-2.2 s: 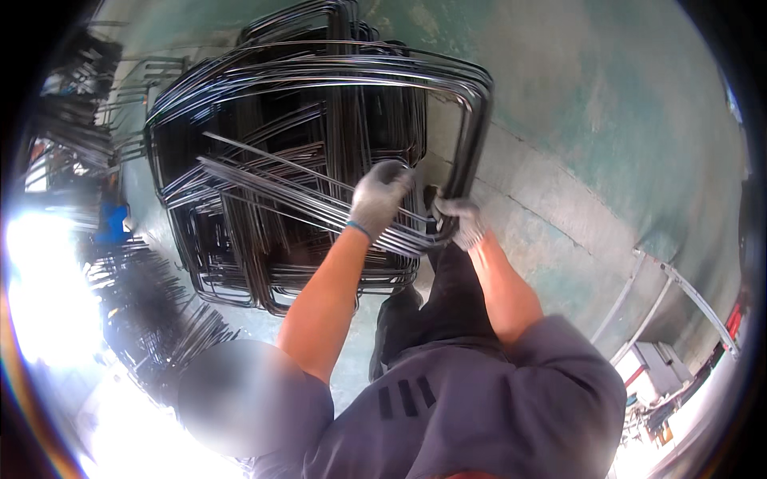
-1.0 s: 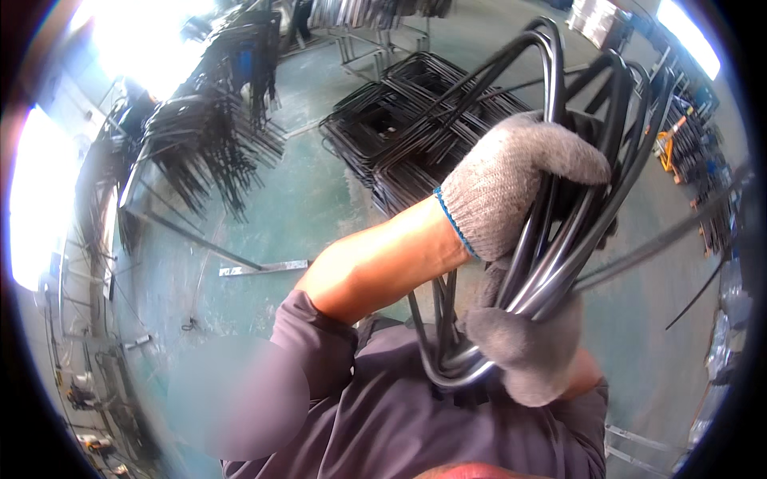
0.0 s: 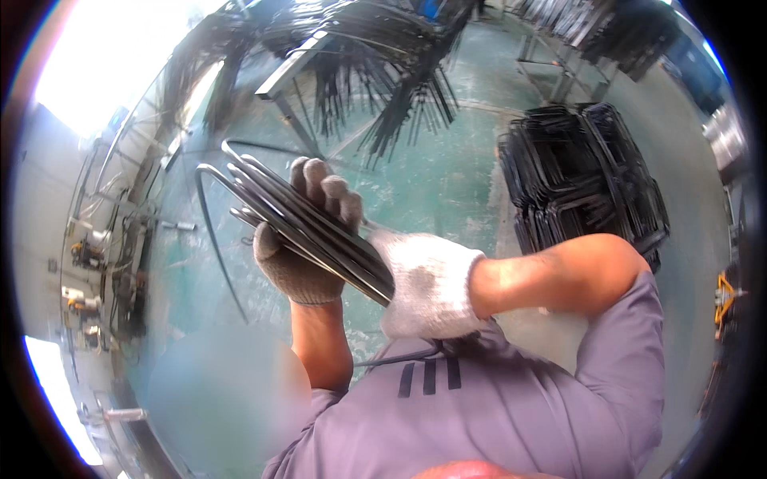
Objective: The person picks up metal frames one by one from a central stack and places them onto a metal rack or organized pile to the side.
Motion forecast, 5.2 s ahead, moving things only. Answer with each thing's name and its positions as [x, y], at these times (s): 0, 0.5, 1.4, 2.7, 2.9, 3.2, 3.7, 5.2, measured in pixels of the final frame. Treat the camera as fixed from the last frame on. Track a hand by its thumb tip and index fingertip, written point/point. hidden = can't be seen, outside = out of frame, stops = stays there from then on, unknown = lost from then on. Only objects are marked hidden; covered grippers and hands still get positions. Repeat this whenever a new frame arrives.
bundle of black U-shaped metal frames: [324, 234] [259, 114] [373, 34] [401, 16] [397, 21] [390, 18] [360, 40] hidden
bundle of black U-shaped metal frames: hidden hidden hidden hidden hidden [598, 117] [604, 126] [580, 81]
left hand: [255, 228]/[296, 159] [236, 117]/[247, 112] [350, 29]/[360, 13] [373, 13]/[377, 4] [370, 6]/outside [364, 3]/outside [360, 65]/[350, 59] [515, 71]/[533, 81]
right hand: [389, 307]/[382, 271] [296, 131]/[293, 128] [394, 7]/[399, 7] [464, 11]/[466, 16] [474, 51]/[478, 55] [508, 106]/[516, 112] [579, 140]/[599, 136] [558, 131]/[550, 123]

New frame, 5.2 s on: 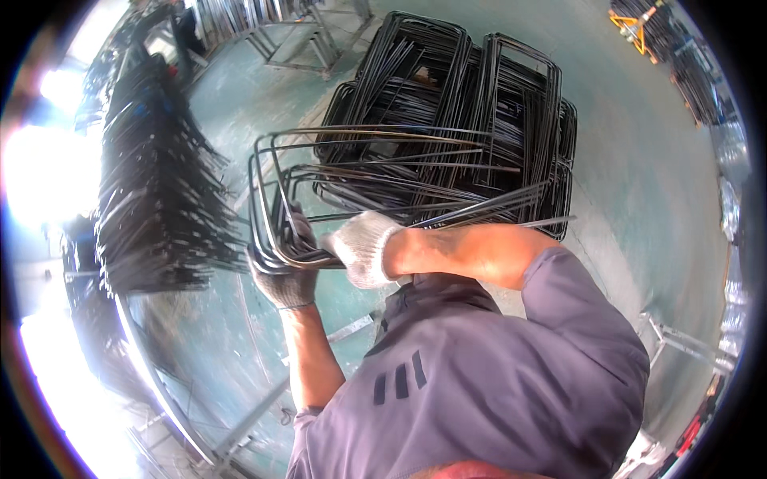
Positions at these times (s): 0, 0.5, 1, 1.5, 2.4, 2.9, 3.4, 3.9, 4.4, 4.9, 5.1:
bundle of black U-shaped metal frames: [306, 228] hidden outside outside [201, 470] [168, 335] [175, 281] [175, 281] [175, 281] hidden hidden
bundle of black U-shaped metal frames: hidden hidden hidden hidden hidden [370, 197] [370, 197] [365, 207] [335, 273] [300, 393] [285, 447]
left hand: [248, 243]/[275, 207] outside outside outside [182, 444]/[177, 428] [154, 331]/[164, 322] [298, 332]/[298, 329] [329, 331]/[329, 329] [323, 342]/[326, 340] [328, 422]/[328, 416] [336, 447]/[335, 439]
right hand: [358, 264]/[342, 253] outside outside outside [257, 445]/[239, 440] [441, 306]/[456, 299] [378, 224]/[386, 194] [374, 230]/[380, 234] [358, 301]/[360, 300] [323, 418]/[323, 413] [311, 456]/[310, 457]

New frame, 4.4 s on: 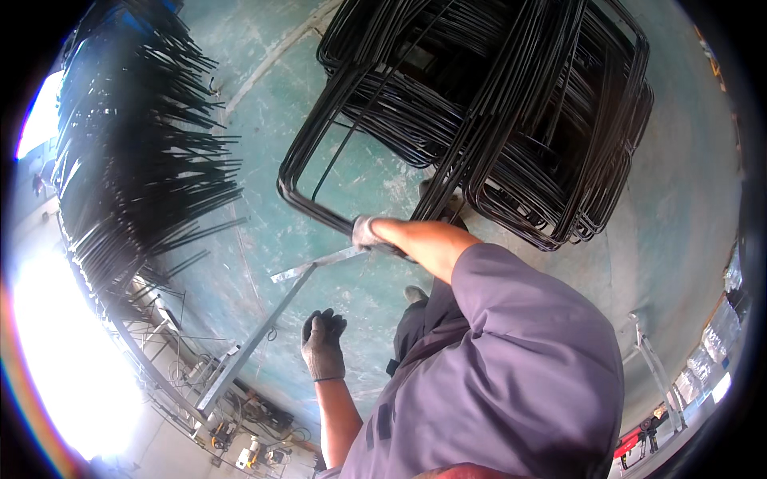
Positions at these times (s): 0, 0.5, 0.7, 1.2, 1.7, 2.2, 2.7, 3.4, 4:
bundle of black U-shaped metal frames: [336, 216] [291, 353] [277, 415] outside outside outside [177, 384] hidden hidden
bundle of black U-shaped metal frames: hidden hidden hidden hidden hidden hidden hidden [536, 241] [517, 200]
left hand: [316, 321]/[319, 313] [319, 383]/[319, 375] [325, 401]/[324, 391] [330, 414]/[329, 411] [356, 443]/[355, 437] [393, 411]/[395, 406] [376, 396]/[377, 395] [328, 378]/[325, 372] [404, 378]/[400, 370]
right hand: [359, 251]/[362, 249] [313, 376]/[314, 369] [301, 421]/[300, 421] outside outside outside [176, 394]/[177, 393] [538, 228]/[559, 204] [499, 230]/[502, 209]

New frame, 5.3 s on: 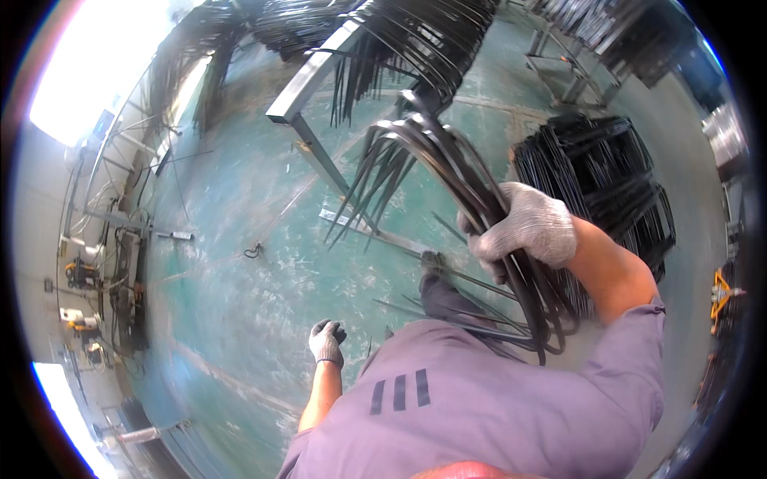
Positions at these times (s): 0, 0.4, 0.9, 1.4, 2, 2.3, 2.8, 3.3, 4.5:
bundle of black U-shaped metal frames: [479, 204] [362, 168] [381, 220] [312, 142] [394, 32] [404, 18] outside outside hidden
left hand: [332, 323]/[328, 319] [336, 305]/[332, 304] [325, 276]/[326, 272] [316, 307]/[313, 304] [279, 104]/[274, 98] [304, 103]/[296, 101] [304, 112]/[302, 116] [347, 70]/[332, 66] [325, 56]/[318, 49]
right hand: [477, 246]/[469, 229] [345, 182]/[350, 179] [394, 249]/[387, 245] [318, 162]/[314, 159] [394, 27]/[391, 15] [416, 17]/[415, 3] outside outside [561, 171]/[577, 188]

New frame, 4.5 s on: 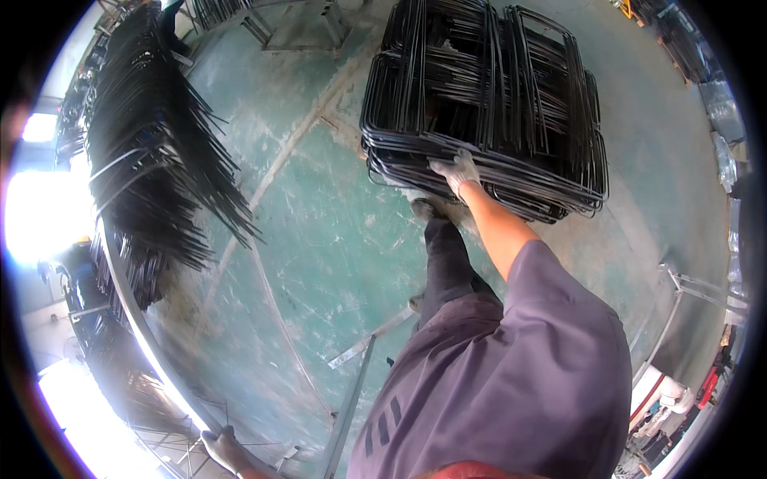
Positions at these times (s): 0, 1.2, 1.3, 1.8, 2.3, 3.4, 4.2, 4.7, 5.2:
bundle of long black U-shaped metal frames: [413, 78] [426, 60] [440, 51] [401, 107] [389, 406] [425, 401] [367, 447] [252, 384] [227, 281]
left hand: [230, 433]/[222, 435] [325, 255]/[320, 251] [338, 248]/[334, 245] [340, 145]/[367, 122] [303, 426]/[294, 412] outside outside [213, 395]/[214, 389] [284, 361]/[282, 348]
right hand: [430, 167]/[458, 149] [414, 54]/[416, 56] [425, 53]/[430, 56] [537, 189]/[533, 180] [520, 293]/[491, 282] [455, 224]/[435, 232] [409, 348]/[391, 349] [452, 247]/[450, 233] [535, 190]/[551, 178]

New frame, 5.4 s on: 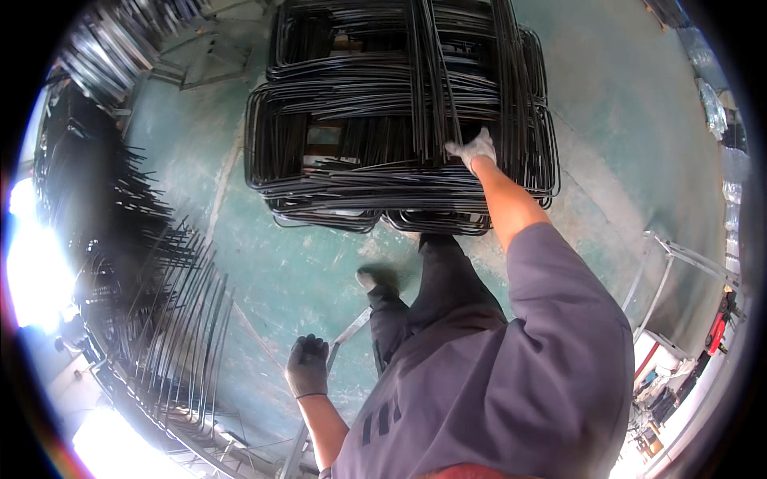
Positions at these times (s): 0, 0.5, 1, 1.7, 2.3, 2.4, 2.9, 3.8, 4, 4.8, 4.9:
bundle of long black U-shaped metal frames: [431, 84] [430, 84] [453, 61] [493, 350] outside outside outside [238, 406] [230, 405] [212, 333] [213, 334]
left hand: [293, 346]/[300, 337] [335, 260]/[340, 257] [343, 227]/[350, 223] [314, 198]/[393, 149] [385, 469]/[366, 449] outside/[370, 467] outside [234, 401]/[236, 397] [223, 412]/[222, 408] [178, 391]/[174, 388] [190, 384]/[188, 382]
right hand: [449, 148]/[486, 129] [418, 122]/[449, 104] [465, 122]/[474, 114] [559, 377]/[550, 345] [539, 365]/[525, 350] [513, 359]/[502, 348] [401, 412]/[391, 412] [339, 385]/[330, 369] [397, 353]/[397, 338] [474, 321]/[485, 306] [488, 333]/[501, 316]

